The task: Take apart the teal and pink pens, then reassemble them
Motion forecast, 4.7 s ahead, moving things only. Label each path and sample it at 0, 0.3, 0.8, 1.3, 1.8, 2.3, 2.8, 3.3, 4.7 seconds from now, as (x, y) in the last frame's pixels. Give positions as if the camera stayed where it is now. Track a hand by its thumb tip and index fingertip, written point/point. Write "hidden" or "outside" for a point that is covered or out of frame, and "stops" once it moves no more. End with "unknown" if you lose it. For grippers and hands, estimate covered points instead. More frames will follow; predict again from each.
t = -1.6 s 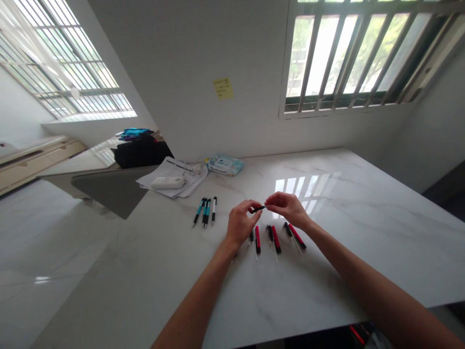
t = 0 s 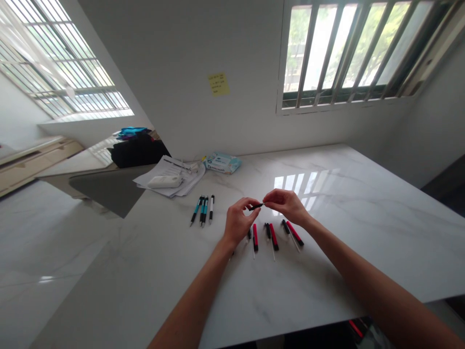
black pen grip section: (256, 207) (256, 206) (256, 208) (255, 207) (257, 207) (258, 206) (258, 207) (256, 207) (245, 194)
left hand: (259, 208)/(261, 206) (260, 208)/(261, 206) (260, 209)/(262, 207) (259, 209)/(261, 207) (261, 208)/(262, 206) (261, 208)/(262, 206) (262, 210)/(263, 207) (262, 209)/(262, 207) (251, 197)/(249, 195)
right hand: (264, 206)/(264, 202) (264, 206)/(264, 202) (264, 205)/(262, 204) (264, 206)/(265, 206) (265, 207)/(264, 205) (265, 207)/(264, 205) (265, 203)/(268, 213) (264, 206)/(264, 207) (295, 211)/(286, 188)

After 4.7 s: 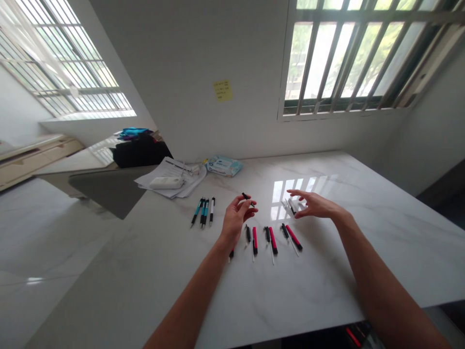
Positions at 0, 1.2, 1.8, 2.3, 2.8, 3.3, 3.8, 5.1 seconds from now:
white pen (barrel with black clicker): (292, 207) (258, 214) (254, 213) (258, 222) (257, 224) (256, 218) (257, 223) (245, 212)
black pen grip section: (246, 197) (253, 203) (252, 199) (262, 208) (265, 209) (260, 204) (263, 209) (254, 206)
thin ink refill: hidden hidden hidden hidden hidden (291, 200) (282, 185) (268, 199)
left hand: (253, 200)/(250, 198) (261, 208)/(260, 206) (259, 205)/(258, 200) (267, 214)/(267, 209) (269, 216)/(268, 211) (265, 210)/(264, 206) (268, 214)/(267, 211) (253, 210)/(257, 206)
right hand: (295, 215)/(287, 191) (268, 219)/(262, 192) (284, 199)/(283, 201) (273, 202)/(271, 199) (272, 206)/(271, 203) (297, 206)/(297, 207) (281, 191)/(279, 187) (278, 195)/(276, 194)

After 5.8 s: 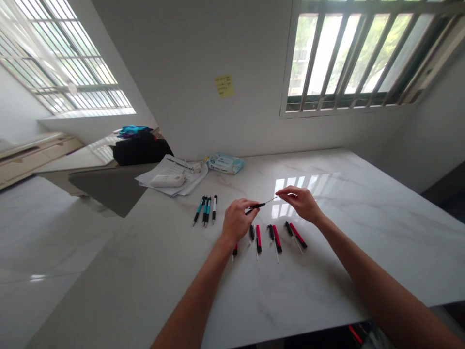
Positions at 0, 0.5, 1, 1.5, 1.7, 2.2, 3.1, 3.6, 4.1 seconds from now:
white pen (barrel with black clicker): (249, 211) (273, 202) (287, 188) (282, 195) (281, 197) (275, 205) (271, 206) stops
black pen grip section: (259, 206) (263, 208) (253, 209) (248, 204) (248, 205) (253, 210) stops
right hand: (280, 195)/(276, 195) (271, 211)/(268, 198) (285, 191)/(285, 188) (280, 199)/(275, 194) (279, 200)/(274, 196) (272, 208)/(269, 204) (273, 207)/(273, 207) stops

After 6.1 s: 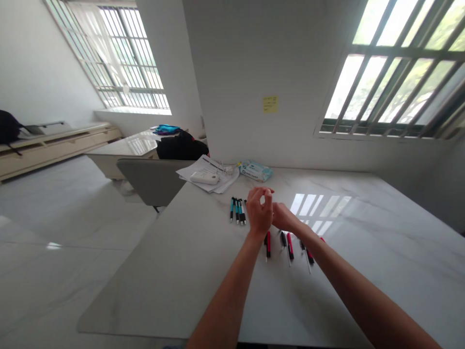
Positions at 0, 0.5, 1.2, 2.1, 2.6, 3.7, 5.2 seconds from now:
black pen grip section: hidden (266, 236) (266, 236) (278, 211) (260, 202) (277, 212) (276, 214)
left hand: (267, 191)/(275, 195) (257, 189)/(265, 192) (257, 213)/(257, 213) (278, 215)/(273, 209) (263, 206)/(262, 202) (279, 215)/(280, 213) (282, 215)/(277, 212)

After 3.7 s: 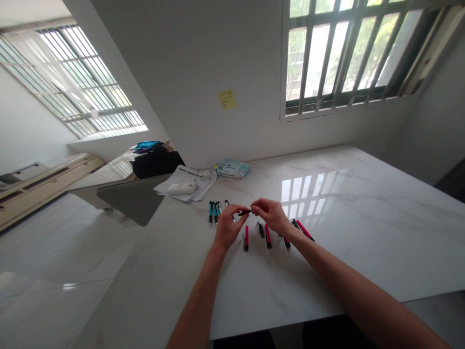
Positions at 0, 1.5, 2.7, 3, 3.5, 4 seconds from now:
black pen grip section: (245, 211) (243, 214) (238, 217) (221, 203) (234, 204) (245, 211)
pink pen barrel: (246, 238) (246, 238) (244, 222) (232, 210) (234, 215) (238, 218)
left hand: (248, 214)/(249, 211) (249, 213)/(247, 211) (246, 215)/(246, 217) (230, 205)/(230, 204) (240, 209)/(239, 205) (250, 215)/(249, 211)
right hand: (252, 209)/(250, 209) (251, 213)/(252, 217) (247, 235)/(239, 204) (241, 238)/(239, 230) (249, 217)/(246, 216) (252, 209)/(253, 207)

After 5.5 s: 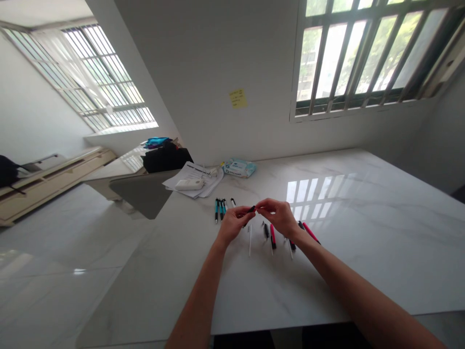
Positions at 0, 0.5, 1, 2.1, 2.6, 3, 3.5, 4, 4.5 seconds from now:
black pen grip section: (251, 209) (237, 199) (235, 199) (253, 208) (252, 208) (200, 195) (212, 197) (253, 212) (254, 211)
pink pen barrel: (245, 218) (239, 209) (237, 210) (244, 213) (251, 217) (210, 202) (218, 209) (245, 217) (246, 216)
thin ink refill: (251, 241) (249, 248) (247, 250) (272, 195) (257, 202) (258, 204) (260, 205) (262, 207) (265, 205)
left hand: (256, 214)/(256, 211) (243, 203)/(241, 200) (240, 203)/(240, 199) (258, 213)/(257, 209) (256, 212)/(256, 208) (209, 197)/(209, 194) (220, 200)/(219, 197) (256, 214)/(257, 210) (257, 214)/(259, 210)
right hand: (258, 209)/(256, 208) (248, 243)/(246, 247) (247, 245)/(246, 246) (262, 200)/(259, 205) (257, 210)/(253, 203) (240, 230)/(237, 231) (233, 230)/(231, 236) (277, 197)/(279, 195) (273, 202)/(274, 195)

